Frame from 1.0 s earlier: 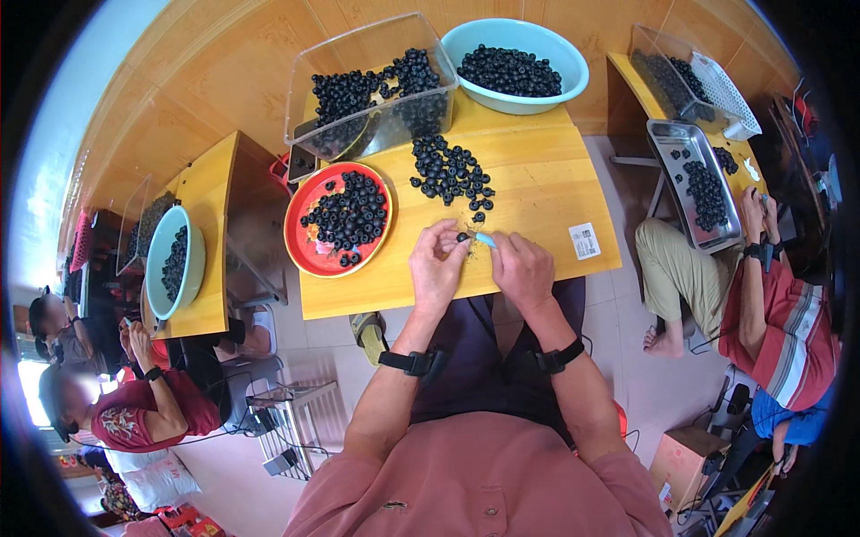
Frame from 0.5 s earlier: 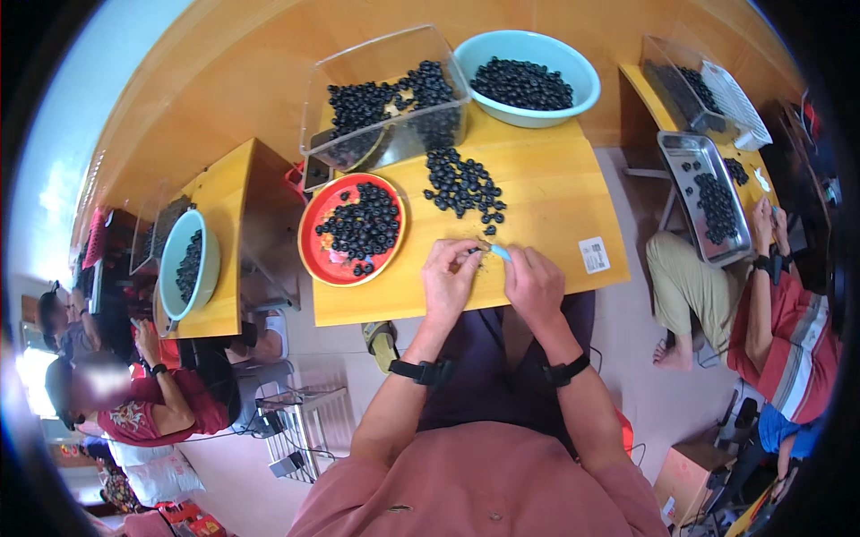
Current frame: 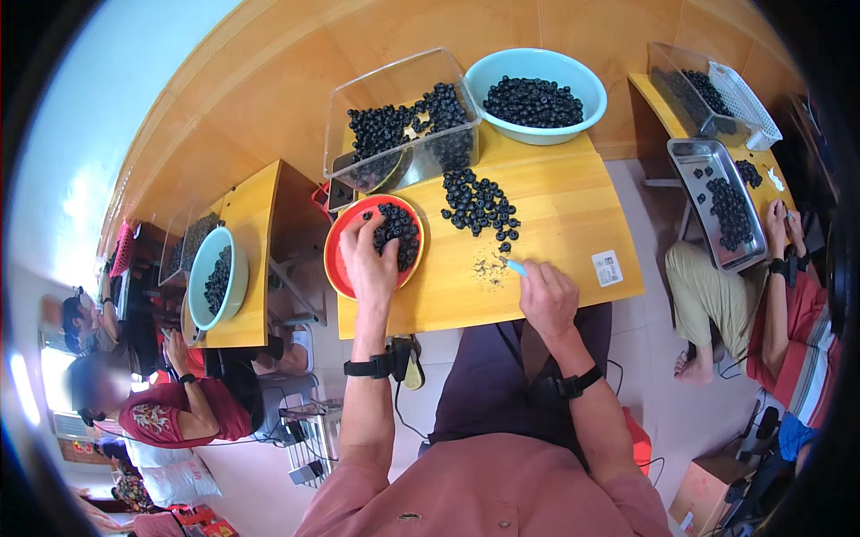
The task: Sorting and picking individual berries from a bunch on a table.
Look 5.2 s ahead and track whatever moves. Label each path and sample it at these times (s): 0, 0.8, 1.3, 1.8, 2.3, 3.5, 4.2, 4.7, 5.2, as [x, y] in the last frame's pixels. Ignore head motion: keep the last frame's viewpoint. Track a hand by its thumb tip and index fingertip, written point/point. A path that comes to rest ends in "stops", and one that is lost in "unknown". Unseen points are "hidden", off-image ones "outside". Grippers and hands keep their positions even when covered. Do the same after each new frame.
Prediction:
black berry: hidden [481, 257] [495, 272] [495, 271] [490, 270] hidden hidden hidden hidden
black berry: [505, 247] [505, 247] [505, 247] [505, 247] [505, 247] [505, 246] [489, 266] stops
left hand: [395, 240]/[388, 224] [484, 262]/[474, 253] [497, 278]/[490, 263] [497, 279]/[491, 262] [493, 275]/[482, 260] [508, 252]/[506, 237] [490, 272]/[484, 260] stops

